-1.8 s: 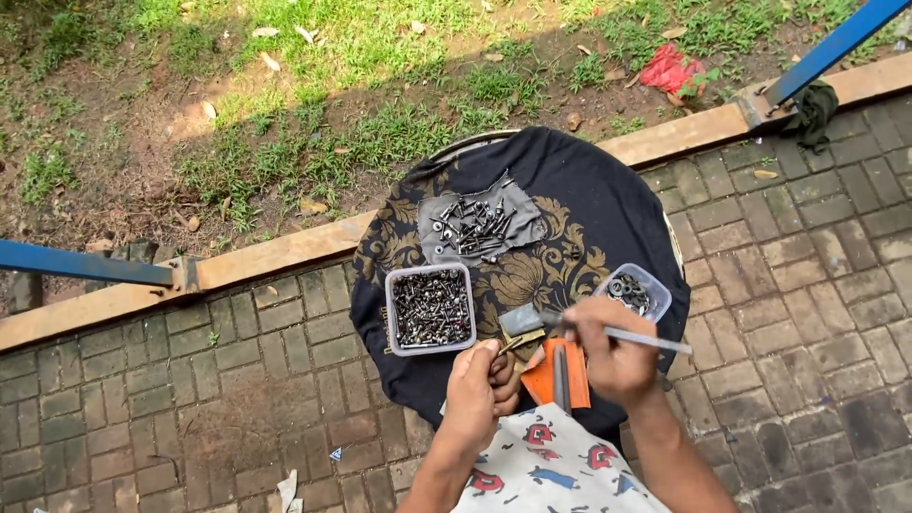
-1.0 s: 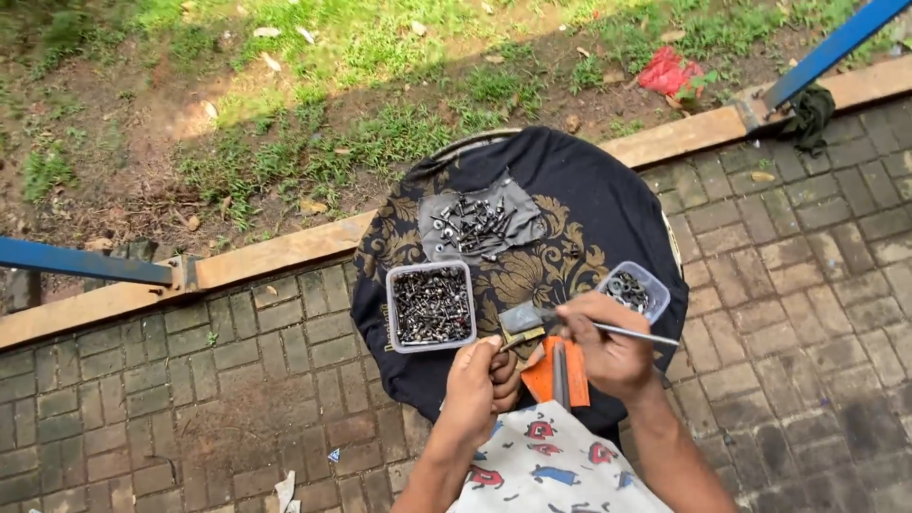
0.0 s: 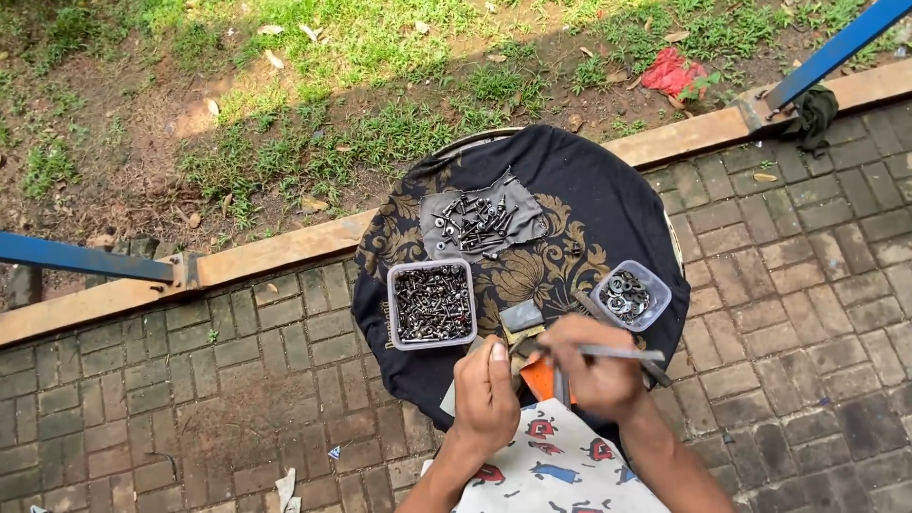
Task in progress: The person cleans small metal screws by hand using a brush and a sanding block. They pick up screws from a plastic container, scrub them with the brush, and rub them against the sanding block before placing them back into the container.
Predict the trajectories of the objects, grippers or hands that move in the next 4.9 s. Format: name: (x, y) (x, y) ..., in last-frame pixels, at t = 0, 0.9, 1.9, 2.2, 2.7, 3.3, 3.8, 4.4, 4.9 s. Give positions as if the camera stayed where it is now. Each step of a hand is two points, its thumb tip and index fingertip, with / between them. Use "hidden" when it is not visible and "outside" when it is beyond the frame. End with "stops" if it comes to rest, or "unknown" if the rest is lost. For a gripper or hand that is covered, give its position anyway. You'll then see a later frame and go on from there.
thin gray metal hand tool: (598, 351) (596, 354) (598, 352) (587, 342) (596, 345) (599, 348) (621, 330) (624, 340) (595, 320)
left hand: (497, 347)/(503, 378) (495, 344)/(502, 377) (492, 334)/(497, 368) (491, 330)/(502, 365) (490, 330)/(497, 365) (493, 334)/(495, 371) (492, 341)/(493, 381) stops
right hand: (552, 340)/(539, 348) (555, 348)/(537, 349) (555, 344)/(539, 346) (544, 335)/(530, 333) (549, 337)/(534, 337) (559, 340)/(542, 343) (575, 320)/(560, 315) (579, 335)/(559, 341) (560, 314)/(547, 311)

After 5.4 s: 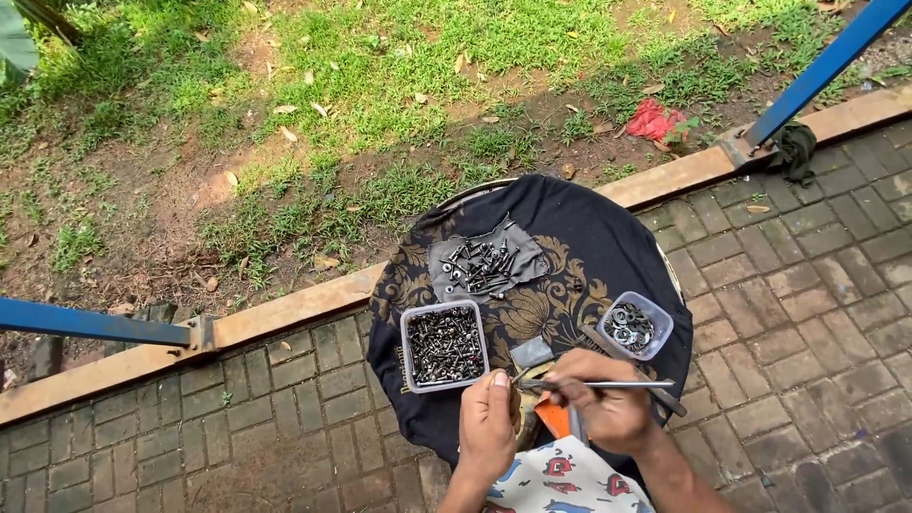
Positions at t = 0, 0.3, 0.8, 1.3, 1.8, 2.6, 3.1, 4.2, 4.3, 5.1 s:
thin gray metal hand tool: (601, 383) (603, 381) (613, 368) (614, 349) (603, 352) (598, 369) (613, 379) (613, 378) (596, 392) (584, 389)
small metal screw: (514, 378) (517, 377) (518, 374) (519, 376) (518, 374) (518, 378) (514, 381) (519, 374) (520, 382) (533, 392)
right hand: (564, 383)/(549, 385) (561, 379)/(544, 379) (572, 366)/(555, 371) (572, 347)/(557, 346) (563, 354)/(547, 357) (559, 370)/(544, 376) (570, 376)/(555, 376) (568, 371)/(553, 367) (557, 387)/(544, 382) (548, 398)/(538, 397)

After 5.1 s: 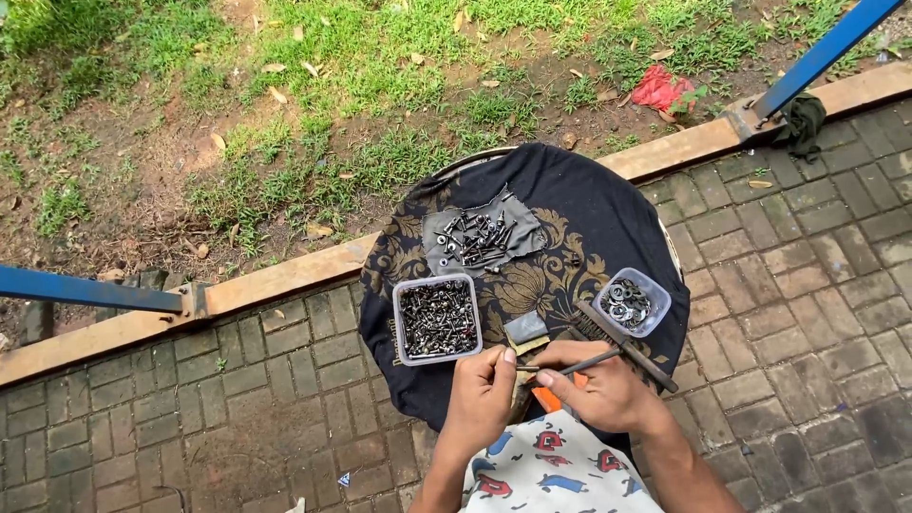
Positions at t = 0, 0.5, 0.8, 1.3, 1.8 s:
thin gray metal hand tool: (577, 366) (574, 372) (596, 343) (582, 350) (553, 334)
small metal screw: (524, 368) (520, 363) (517, 364) (501, 348) (495, 349)
left hand: (510, 349)/(493, 387) (531, 367)/(528, 354) (524, 369)/(528, 356) (504, 358)/(516, 348) (496, 356)/(507, 352)
right hand: (540, 374)/(530, 373) (532, 374)/(542, 392) (561, 343)/(551, 338) (573, 363)/(588, 377) (572, 347)/(577, 356)

